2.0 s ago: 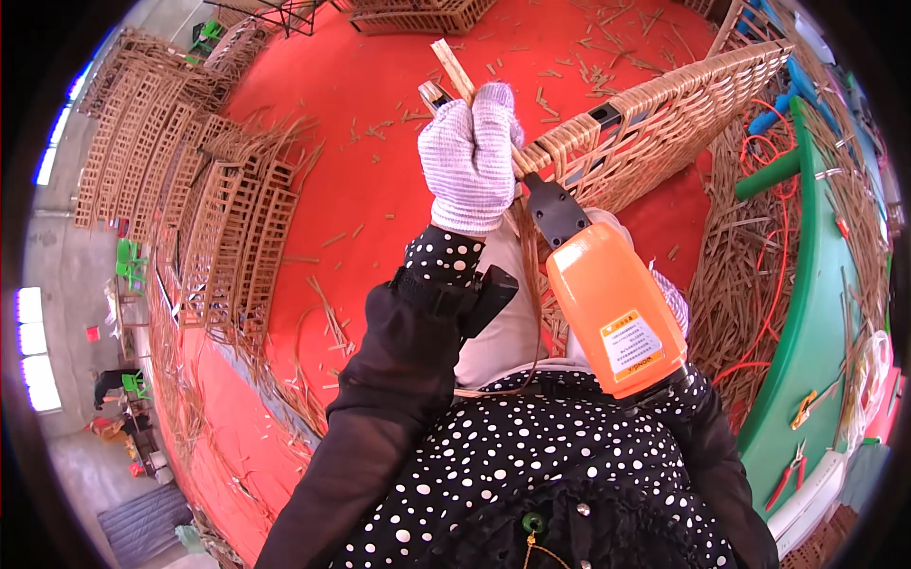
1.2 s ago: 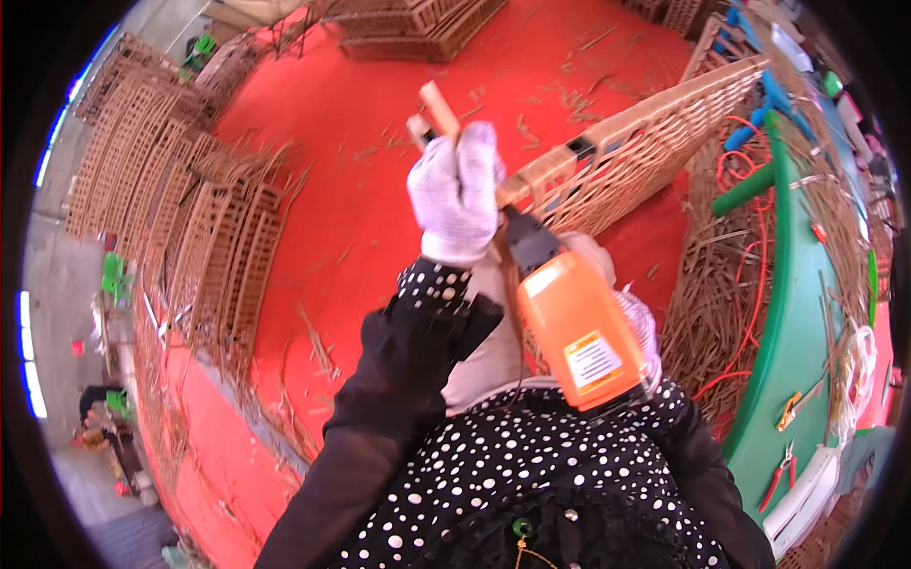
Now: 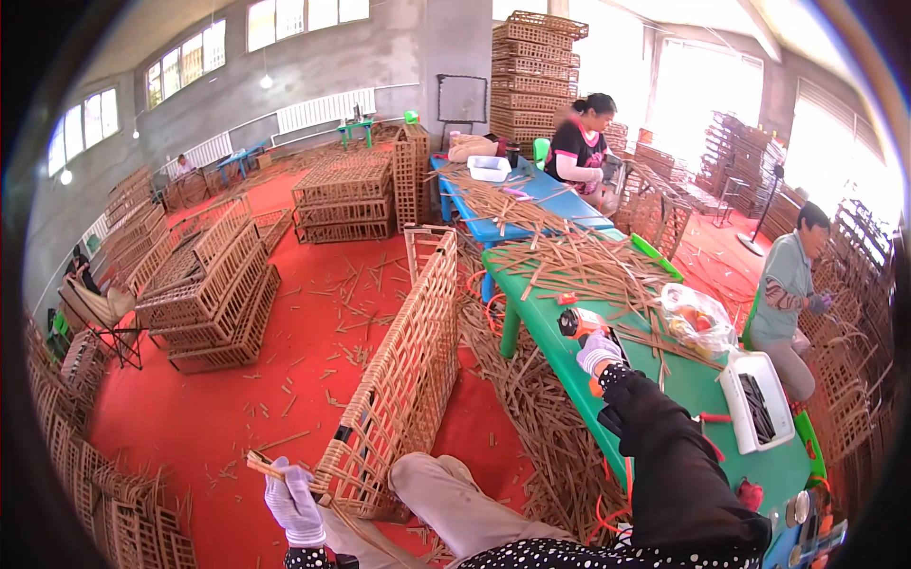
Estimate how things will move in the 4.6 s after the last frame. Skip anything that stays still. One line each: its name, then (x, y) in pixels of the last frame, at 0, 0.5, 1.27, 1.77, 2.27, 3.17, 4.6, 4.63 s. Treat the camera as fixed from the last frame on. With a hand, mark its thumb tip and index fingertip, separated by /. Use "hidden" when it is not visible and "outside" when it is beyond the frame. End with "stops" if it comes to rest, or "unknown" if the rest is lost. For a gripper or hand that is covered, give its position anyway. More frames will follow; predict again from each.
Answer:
woven wicker basket frame: (399, 381) (399, 385) (407, 390) (420, 404) (433, 405) (383, 482) stops
red-handled snips: (710, 424) (710, 424) (724, 439) (675, 434) (584, 418) (443, 506) (338, 476) (338, 476)
long rattan strip: (335, 509) (351, 523) (360, 532) hidden hidden hidden (324, 530) (322, 533)
left hand: (290, 469)/(300, 476) (323, 499)/(325, 476) (349, 480)/(318, 455) (334, 490)/(306, 453) (397, 505)/(363, 453) (448, 533)/(442, 521) (253, 457)/(260, 450) (235, 453)/(245, 442)
right hand: (581, 355)/(602, 336) (659, 376)/(676, 374) (682, 405)/(703, 395) (693, 414)/(698, 408) (589, 367)/(572, 358) (447, 547)/(400, 513) (367, 465)/(350, 440) (368, 468)/(351, 442)

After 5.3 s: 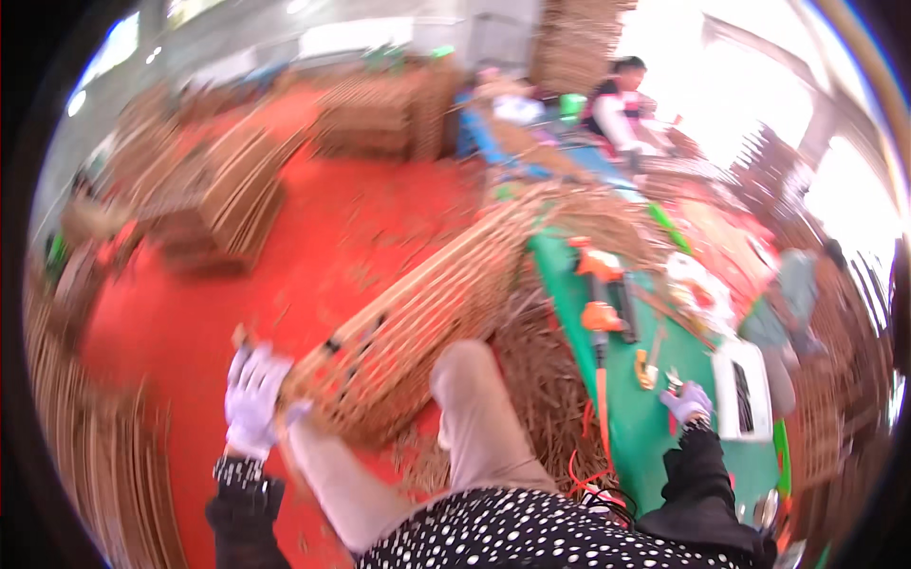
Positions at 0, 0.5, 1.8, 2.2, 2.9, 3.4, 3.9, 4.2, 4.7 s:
woven wicker basket frame: (413, 320) (463, 307) (464, 282) (454, 283) (450, 312) (374, 404) (369, 439) (366, 401) (369, 402)
long rattan strip: (289, 448) (311, 442) (311, 401) (307, 404) (246, 471) (312, 376) (240, 398) (210, 405) (218, 361)
left hand: (312, 402)/(284, 367) (327, 398)/(320, 405) (366, 416)/(333, 381) (338, 407)/(322, 381) (331, 431)/(316, 420) (348, 403)/(314, 359) (355, 396)/(326, 387) (369, 416)/(335, 400) (378, 426)/(330, 395)
right hand: (665, 398)/(685, 392) (530, 353)/(538, 316) (326, 383)/(315, 394) (332, 368)/(319, 384) (293, 442)/(278, 424) (304, 314)/(302, 345) (274, 375)/(308, 410) (247, 403)/(283, 429) (252, 343)/(276, 376)

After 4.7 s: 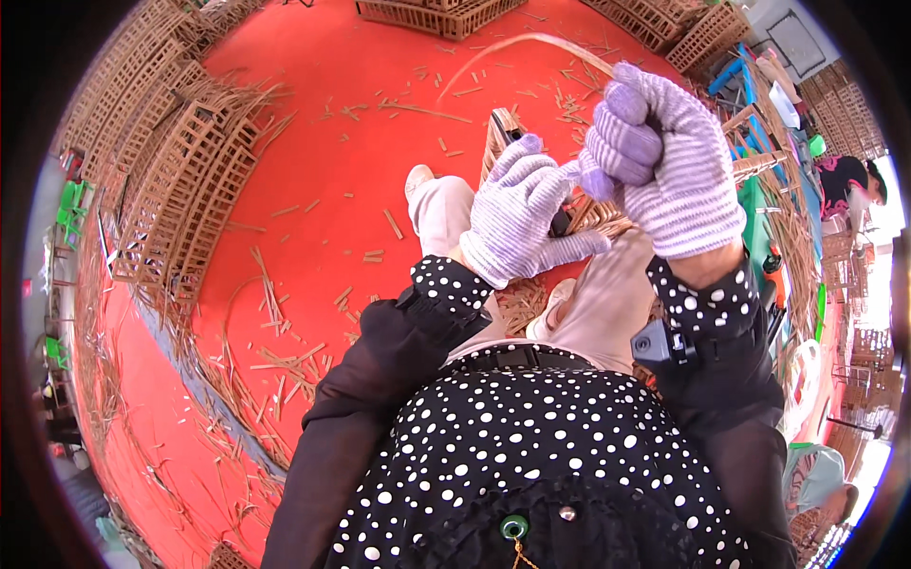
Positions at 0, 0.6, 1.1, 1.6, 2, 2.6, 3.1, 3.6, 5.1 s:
woven wicker basket frame: (587, 216) (622, 219) (637, 208) (693, 213) (675, 212) (702, 176) (755, 172) (711, 194) (628, 207)
orange pneumatic staple gun: (772, 267) (772, 267) (772, 267) (772, 267) (772, 267) (772, 267) (774, 293) (781, 296) (748, 250)
long rattan strip: (548, 40) (579, 89) (502, 94) (508, 100) (428, 122) (433, 113) (499, 95) (503, 152) (583, 125)
left hand: (601, 245)/(583, 178) (594, 213)/(589, 200) (546, 149)/(554, 120) (548, 164)/(558, 156) (470, 159)/(480, 164) (501, 175)/(498, 178) (575, 191)/(582, 189) (564, 210)/(581, 202) (609, 202)/(588, 203)
right hand: (621, 61)/(630, 112) (591, 170)/(579, 158) (566, 267)/(588, 230) (558, 291)/(582, 247) (715, 285)/(736, 276) (746, 414)/(758, 426) (751, 280)/(778, 295) (767, 300)/(776, 296) (747, 314)/(739, 293)

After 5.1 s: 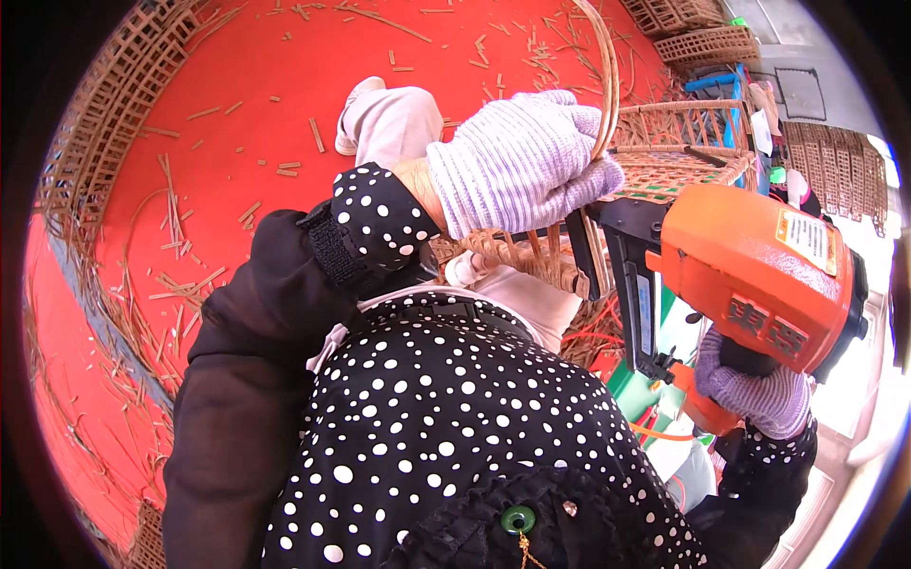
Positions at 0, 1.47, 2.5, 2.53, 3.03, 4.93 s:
woven wicker basket frame: (626, 185) (660, 196) (600, 191) (600, 191) (600, 191) (642, 171)
orange pneumatic staple gun: (740, 277) (694, 306) stops
red-handled snips: (636, 420) (636, 420) (643, 163) (639, 156) (608, 153) (660, 421)
long rattan strip: (609, 78) (543, 232) (553, 11) (565, 13) (628, 10) (669, 389)
left hand: (610, 173)/(581, 165) (497, 188)/(502, 105) (616, 83)/(597, 70) (616, 82)/(597, 68) (648, 87)/(609, 76) (498, 112)/(521, 63)
right hand: (721, 340)/(712, 311) (710, 351)/(708, 343) (663, 184)/(675, 122) (657, 178)/(666, 112) (638, 171)/(622, 112) (648, 376)/(655, 374)

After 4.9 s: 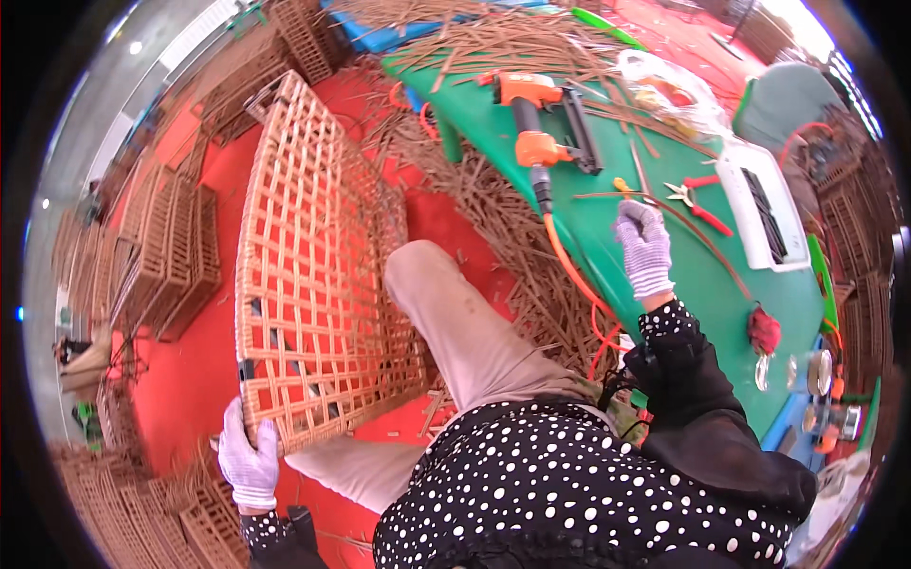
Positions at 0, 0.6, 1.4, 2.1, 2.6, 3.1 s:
woven wicker basket frame: (320, 270) (283, 286) (261, 312) (257, 367) (256, 419) (252, 388)
metal weaving tool with yellow loop: (636, 178) (657, 188) (306, 395) (321, 420) (329, 382) (325, 377)
left hand: (267, 425)/(239, 400) (256, 408)/(235, 392) (191, 400)/(213, 382) (302, 431)/(240, 404) (265, 443)/(278, 421) (273, 424)/(278, 451)
right hand: (621, 219)/(622, 206) (646, 149)/(649, 146) (312, 399)/(327, 399) (297, 422)/(313, 430) (318, 399)/(336, 405) (323, 396)/(342, 374)

